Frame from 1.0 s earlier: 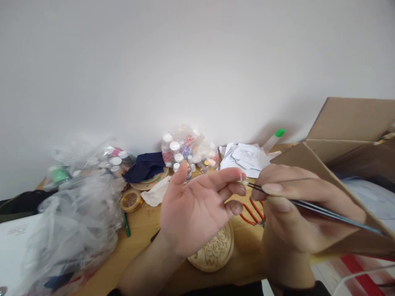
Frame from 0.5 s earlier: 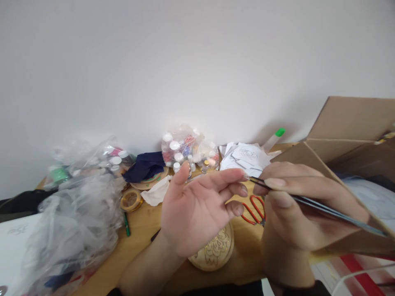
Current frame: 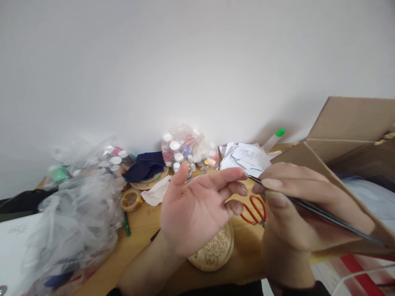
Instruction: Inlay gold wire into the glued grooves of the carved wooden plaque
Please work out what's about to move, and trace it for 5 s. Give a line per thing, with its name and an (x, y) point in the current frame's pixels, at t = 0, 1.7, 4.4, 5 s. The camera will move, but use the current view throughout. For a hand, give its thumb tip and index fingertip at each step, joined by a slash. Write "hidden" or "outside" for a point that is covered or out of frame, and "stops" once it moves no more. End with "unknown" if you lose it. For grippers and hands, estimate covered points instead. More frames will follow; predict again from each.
black metal tweezers: (314, 209) (317, 212) outside (253, 247)
left hand: (192, 157)/(241, 172) (187, 156)/(245, 174) outside (215, 228)/(214, 214)
right hand: (265, 189)/(271, 185) (258, 191)/(270, 185) (294, 280)/(273, 244) (243, 238)/(242, 228)

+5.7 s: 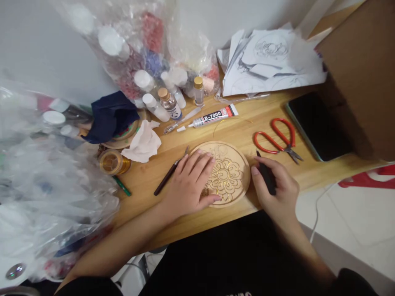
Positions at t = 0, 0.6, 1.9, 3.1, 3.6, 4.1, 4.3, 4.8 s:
black metal tweezers: (266, 174) (265, 174) (267, 174) (257, 119) (273, 141) (258, 189) (258, 188) (275, 206)
thin gold wire strand: (230, 121) (230, 121) (230, 121) hidden hidden (224, 173) (224, 174) (233, 187)
left hand: (220, 196)/(215, 160) (221, 194)/(215, 160) (220, 191)/(215, 160) (190, 164)/(199, 150) (193, 177)/(198, 164) (213, 187)/(215, 184) (212, 190)/(217, 186) (228, 200)/(231, 195)
right hand: (252, 171)/(253, 160) (252, 171)/(252, 160) (255, 170)/(254, 161) (245, 119)/(251, 121) (261, 143)/(266, 141) (246, 187)/(253, 185) (249, 188)/(251, 185) (256, 201)/(244, 201)

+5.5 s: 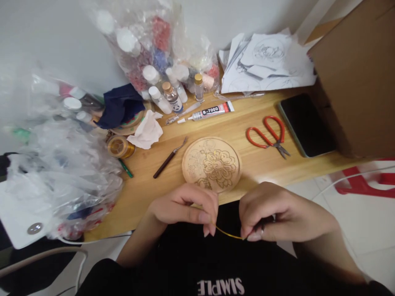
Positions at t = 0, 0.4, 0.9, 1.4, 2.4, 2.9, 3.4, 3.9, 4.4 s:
black metal tweezers: (262, 224) (244, 184) (231, 167) (234, 147) (228, 137) (226, 137) (228, 137) stops
thin gold wire strand: (227, 234) (215, 187) (209, 163) (209, 147) (206, 145) (206, 146) (205, 146) (211, 146) (212, 146)
left hand: (216, 220)/(212, 237) (205, 189)/(202, 200) (199, 167)/(201, 175) (189, 154)/(196, 150) (192, 156)/(195, 152) (191, 157)/(195, 153) (189, 156)/(195, 152) stops
right hand: (248, 237)/(246, 240) (236, 190)/(230, 192) (229, 167)/(223, 169) (231, 150)/(224, 150) (224, 142)/(218, 142) (222, 143)/(216, 144) (219, 145)/(217, 145) stops

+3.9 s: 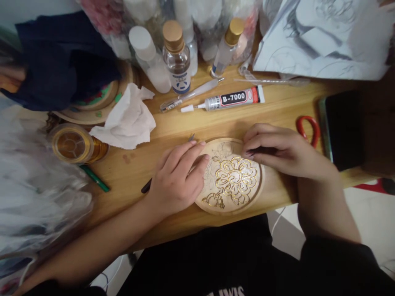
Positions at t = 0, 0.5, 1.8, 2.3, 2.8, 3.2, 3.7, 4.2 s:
black metal tweezers: (267, 150) (266, 152) (265, 151) (266, 151) (266, 151) (266, 152) (277, 145) (362, 174)
thin gold wire strand: (235, 157) (236, 158) (236, 156) (236, 157) (236, 157) (237, 157) (240, 153) (246, 153)
left hand: (199, 169)/(207, 158) (198, 168)/(208, 158) (198, 167)/(208, 158) (199, 168)/(210, 159) (206, 175)/(213, 163) stops
right hand: (248, 158)/(244, 158) (246, 159)/(243, 158) (247, 159)/(243, 158) (247, 159)/(242, 158) (246, 160)/(243, 159) (246, 159)/(243, 160) (257, 150)/(250, 147) unknown

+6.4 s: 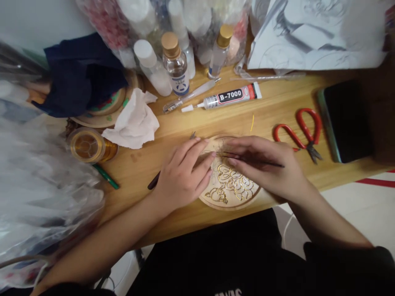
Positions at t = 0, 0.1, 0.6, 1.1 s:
right hand: (230, 164)/(225, 149) (229, 164)/(226, 154) (227, 161)/(221, 156) (230, 163)/(220, 160)

